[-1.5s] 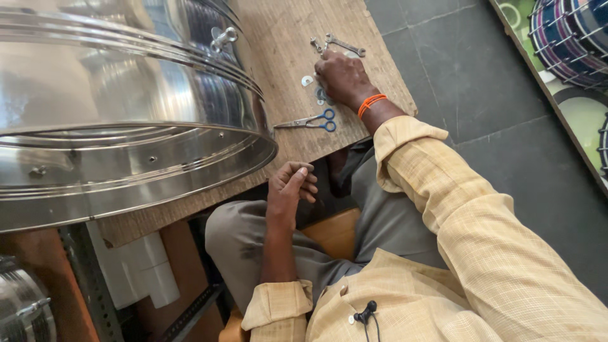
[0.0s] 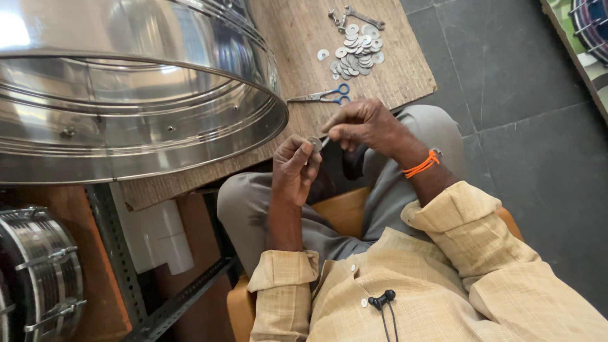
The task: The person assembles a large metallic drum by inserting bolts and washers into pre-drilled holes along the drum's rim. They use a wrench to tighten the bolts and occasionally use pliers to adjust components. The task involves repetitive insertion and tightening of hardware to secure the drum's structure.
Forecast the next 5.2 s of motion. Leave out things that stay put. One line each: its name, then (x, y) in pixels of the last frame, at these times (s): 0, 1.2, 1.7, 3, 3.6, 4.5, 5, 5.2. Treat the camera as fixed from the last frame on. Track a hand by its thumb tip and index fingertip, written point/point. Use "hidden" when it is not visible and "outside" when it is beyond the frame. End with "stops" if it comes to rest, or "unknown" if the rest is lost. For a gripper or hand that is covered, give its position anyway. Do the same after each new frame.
large steel drum shell: (133, 81) (137, 26) (113, 35) (116, 37) (128, 61) (128, 39) (112, 44) (107, 45)
blue-handled scissors: (321, 97) (321, 97) (321, 97) (321, 97) (318, 103) (327, 52) (294, 41) (284, 41)
steel eye bolt: (315, 145) (366, 95) (361, 96) (315, 35) (310, 80) stops
flat metal washer: (323, 143) (378, 93) (372, 95) (323, 36) (310, 83) stops
left hand: (305, 144)/(307, 150) (291, 84)/(262, 76) (155, 97)/(164, 99) (226, 125)/(220, 110) (235, 118)/(230, 108) (228, 108)/(213, 91) (232, 121)/(226, 105) (240, 123)/(227, 99)
right hand: (332, 133)/(327, 131) (392, 91)/(387, 86) (382, 96)/(375, 86) (330, 40)/(328, 35) (328, 93)/(327, 87) (344, 68)/(337, 51) (317, 39)/(308, 34) (293, 68)/(325, 61)

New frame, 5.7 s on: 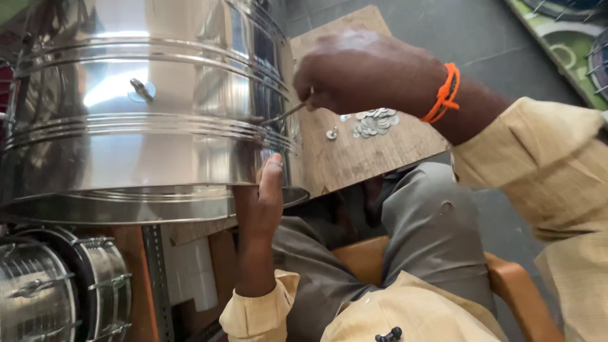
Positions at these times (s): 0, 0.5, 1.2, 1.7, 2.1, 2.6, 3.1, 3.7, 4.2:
large steel drum shell: (152, 105) (163, 102) (153, 111) (152, 116) (159, 113) (153, 121) (156, 116) (175, 124) (175, 124)
blue-handled scissors: (296, 107) (329, 124) (318, 115) (314, 129) (310, 141) (348, 138) (375, 135) stops
steel eye bolt: (333, 132) (333, 132) (333, 132) (333, 132) (333, 132) (333, 132) (333, 132) (333, 132) (346, 131)
left hand: (275, 160)/(266, 145) (274, 159)/(272, 151) (274, 161)/(269, 150) (276, 160)/(276, 152) (271, 162)/(265, 149) (275, 161)/(271, 146) (259, 165)/(263, 174) (278, 229)/(268, 211) (278, 231)/(269, 213)
right hand: (317, 105)/(316, 100) (320, 133)/(317, 124) (321, 127)/(328, 120) (303, 131)/(303, 130) (315, 133)/(316, 145) (284, 129)/(286, 126) (382, 140)/(380, 138) (348, 140)/(338, 135) (349, 128)/(344, 125)

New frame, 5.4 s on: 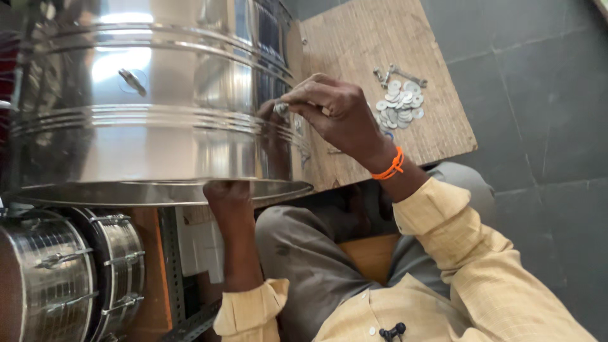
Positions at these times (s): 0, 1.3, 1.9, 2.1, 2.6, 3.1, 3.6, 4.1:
large steel drum shell: (157, 95) (164, 65) (160, 62) (159, 64) (155, 64) stops
left hand: (250, 165)/(247, 160) (276, 118)/(283, 113) (273, 116)/(278, 109) (280, 121)/(282, 116) (276, 122)/(278, 116) (280, 128)/(279, 116) (271, 136)/(269, 114) (264, 134)/(261, 114)
right hand: (292, 107)/(286, 98) (288, 115)/(299, 110) (287, 110)/(290, 103) (287, 117)/(296, 109) (284, 116)/(293, 108) (286, 110)/(289, 104) stops

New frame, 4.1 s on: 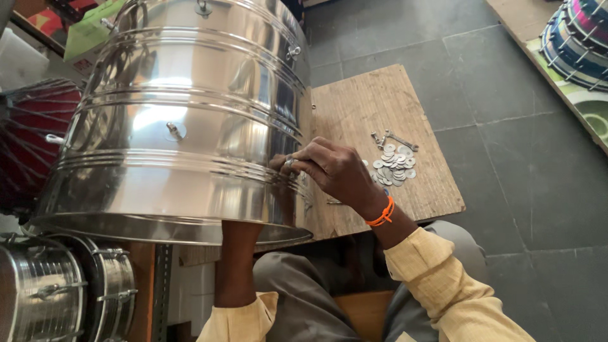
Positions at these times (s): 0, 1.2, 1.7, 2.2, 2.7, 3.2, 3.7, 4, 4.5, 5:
large steel drum shell: (182, 116) (177, 123) (180, 123) (199, 139) (213, 161) (205, 158) (204, 160) (207, 162) (206, 164) (206, 153)
steel eye bolt: (290, 163) (279, 165) (270, 166) (269, 170) (284, 183) (278, 182) (263, 193) (273, 190) (275, 190) (285, 166)
left hand: (274, 181)/(274, 164) (280, 173)/(281, 158) (286, 167)/(293, 158) (275, 174)/(302, 150) (331, 200)/(312, 158) (325, 199)/(309, 159) (328, 195)/(310, 158) (329, 195)/(318, 167) (328, 197)/(315, 162) (325, 192)/(310, 155)
right hand: (295, 163)/(300, 158) (291, 165)/(295, 161) (292, 158)/(297, 152) (309, 143)/(323, 151) (323, 154)/(335, 148) (325, 153)/(326, 145) (326, 161)/(314, 150) (322, 157)/(321, 149) (317, 158)/(325, 148) (321, 137)/(337, 149)

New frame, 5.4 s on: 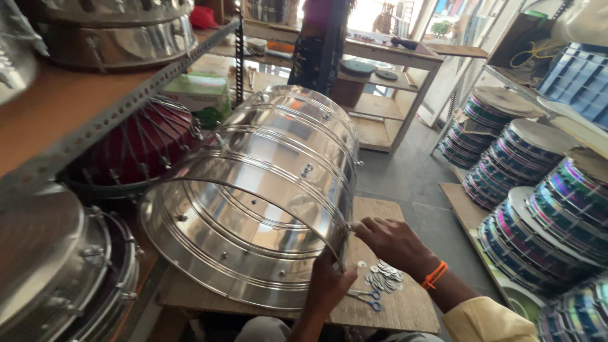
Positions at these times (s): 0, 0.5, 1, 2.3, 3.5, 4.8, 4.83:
large steel drum shell: (261, 195) (251, 189) (248, 183) (264, 170) (291, 182) (284, 190) (282, 188)
blue-handled scissors: (364, 296) (364, 296) (364, 296) (364, 296) (358, 285) (377, 213) (377, 211)
steel eye bolt: (350, 227) (345, 228) (342, 227) (316, 164) stops
flat metal washer: (347, 227) (342, 229) hidden (314, 166) stops
left hand: (353, 267)/(344, 232) (346, 271)/(339, 231) (347, 270)/(338, 236) (332, 235)/(321, 222) (325, 252)/(317, 245) (327, 267)/(323, 266) (327, 267)/(323, 266)
right hand: (360, 237)/(357, 228) (353, 238)/(353, 230) (342, 226)/(348, 235) (309, 307)/(323, 283) (360, 284)/(358, 275) (371, 227)/(367, 218) (370, 225)/(365, 218)

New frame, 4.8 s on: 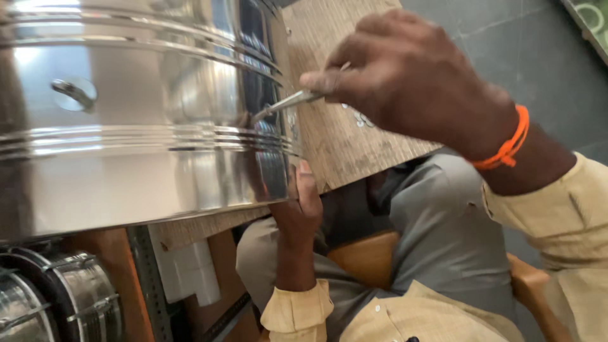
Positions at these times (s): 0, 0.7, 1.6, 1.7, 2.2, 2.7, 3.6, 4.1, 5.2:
large steel drum shell: (143, 112) (96, 93) (105, 120) (119, 117) (182, 116) (197, 134) (75, 94) stops
blue-handled scissors: (304, 96) (292, 101) (308, 121) (377, 83) (343, 136) (334, 148) stops
steel eye bolt: hidden hidden hidden (367, 67) (367, 67) (377, 59) (385, 58) (338, 188) (329, 202)
left hand: (302, 167)/(299, 162) (307, 162)/(305, 163) (303, 158)/(300, 152) (308, 159)/(299, 152) (221, 137)/(224, 131) (198, 142)/(203, 137) (211, 230)/(196, 217) (345, 196)/(328, 178) (334, 202)/(320, 189)
right hand: (326, 94)/(311, 84) (340, 77)/(324, 77) (376, 89)/(356, 75) (414, 92)/(390, 73) (363, 143)/(343, 126) (387, 51)/(380, 51) (398, 53)/(393, 50) (353, 164)/(348, 161) (350, 192)/(346, 181)

